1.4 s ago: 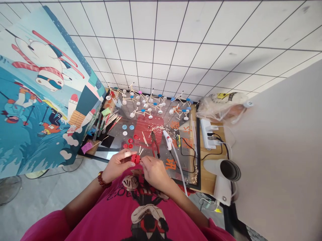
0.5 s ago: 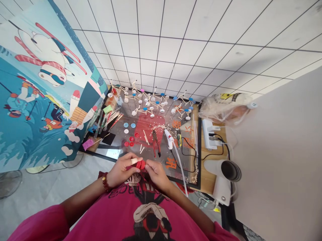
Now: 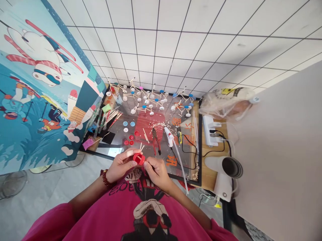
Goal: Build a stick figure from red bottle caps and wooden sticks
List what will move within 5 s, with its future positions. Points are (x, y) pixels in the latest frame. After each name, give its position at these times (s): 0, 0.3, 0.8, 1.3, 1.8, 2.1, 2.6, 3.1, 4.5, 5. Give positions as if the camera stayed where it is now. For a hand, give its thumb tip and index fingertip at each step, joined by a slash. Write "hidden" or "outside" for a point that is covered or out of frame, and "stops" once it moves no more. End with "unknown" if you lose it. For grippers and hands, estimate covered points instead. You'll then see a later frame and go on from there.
red bottle cap: (137, 159) (138, 159) (138, 160) (139, 163) (140, 166) (142, 160) (142, 160) (141, 157) (124, 140) (131, 141)
red bottle cap: (142, 161) (142, 161) (142, 160) (143, 164) (145, 166) (147, 161) (146, 160) (146, 157) (153, 163) hidden
white hot glue gun: (169, 137) (169, 137) (169, 137) (169, 137) (169, 137) (169, 137) (169, 137) (169, 137) (169, 136) (151, 151)
left hand: (137, 162)/(140, 152) (138, 163)/(142, 153) (138, 162)/(143, 154) (141, 166)/(145, 158) (141, 169)/(147, 160) (146, 166)/(145, 155) (145, 163)/(145, 156) (143, 161)/(143, 151) (123, 141)/(123, 140) (129, 143)/(131, 138)
right hand: (145, 162)/(148, 172) (145, 163)/(149, 172) (145, 163)/(147, 169) (143, 167)/(147, 174) (145, 164)/(146, 172) (146, 160)/(146, 165) (146, 157)/(144, 159) (149, 154)/(149, 156) (165, 140)/(168, 138) (149, 158)/(145, 155)

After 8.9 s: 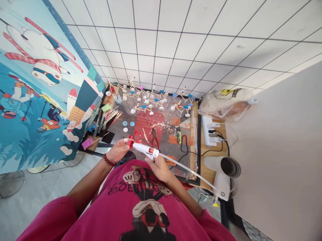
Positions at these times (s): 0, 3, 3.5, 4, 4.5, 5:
white hot glue gun: (147, 151) (165, 128) stops
right hand: (146, 158)/(143, 156) (156, 140)/(154, 139) (159, 142)/(155, 142) (158, 141)/(156, 141) (165, 133)/(161, 129) (144, 141)/(142, 136)

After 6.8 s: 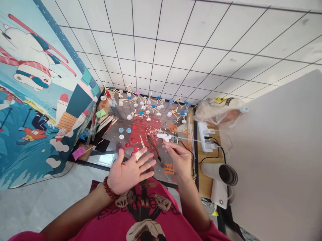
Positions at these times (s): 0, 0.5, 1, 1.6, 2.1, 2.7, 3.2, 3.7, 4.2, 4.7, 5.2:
left hand: (123, 147)/(148, 149) (114, 143)/(139, 141) (91, 139)/(114, 132) (119, 146)/(142, 148) (129, 153)/(147, 159) (113, 149)/(148, 159) (115, 150)/(150, 157) (120, 151)/(149, 157) (120, 151)/(150, 156) (115, 150)/(147, 150) (120, 160)/(148, 154)
right hand: (165, 146)/(164, 144) (147, 159)/(144, 162) (157, 159)/(156, 161) (150, 157)/(147, 155) (123, 169)/(128, 160) (152, 161)/(151, 154) (149, 162)/(144, 160) (152, 163)/(147, 166) (151, 161)/(144, 163) (157, 156)/(156, 159) (145, 159)/(144, 163)

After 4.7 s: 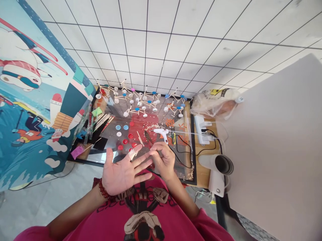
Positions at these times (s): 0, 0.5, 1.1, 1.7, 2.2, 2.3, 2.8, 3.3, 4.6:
left hand: (109, 147)/(141, 145) (113, 156)/(142, 148) (110, 146)/(140, 144) (114, 147)/(143, 149) (109, 148)/(141, 147) (110, 148)/(141, 147) (113, 149)/(143, 152) (106, 149)/(139, 145) (127, 166)/(139, 160)
right hand: (151, 150)/(150, 153) (138, 154)/(138, 157) (158, 144)/(156, 154) (144, 155)/(147, 147) (151, 150)/(153, 149) (146, 156)/(149, 150) (145, 152)/(141, 153) (144, 158)/(143, 157) (124, 176)/(127, 175)

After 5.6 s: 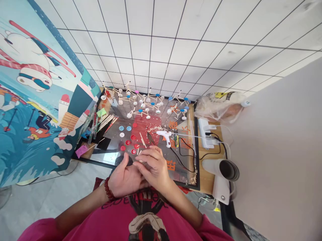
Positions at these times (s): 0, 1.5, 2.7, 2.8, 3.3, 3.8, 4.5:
left hand: (130, 152)/(149, 159) (133, 152)/(153, 160) (134, 154)/(137, 147) (133, 154)/(134, 146) (127, 149)/(152, 159) (135, 158)/(164, 188) (135, 160)/(165, 188)
right hand: (136, 161)/(136, 160) (143, 157)/(141, 159) (137, 162)/(137, 166) (138, 162)/(138, 167) (160, 142)/(157, 144) (126, 159)/(127, 156) (133, 160)/(127, 163)

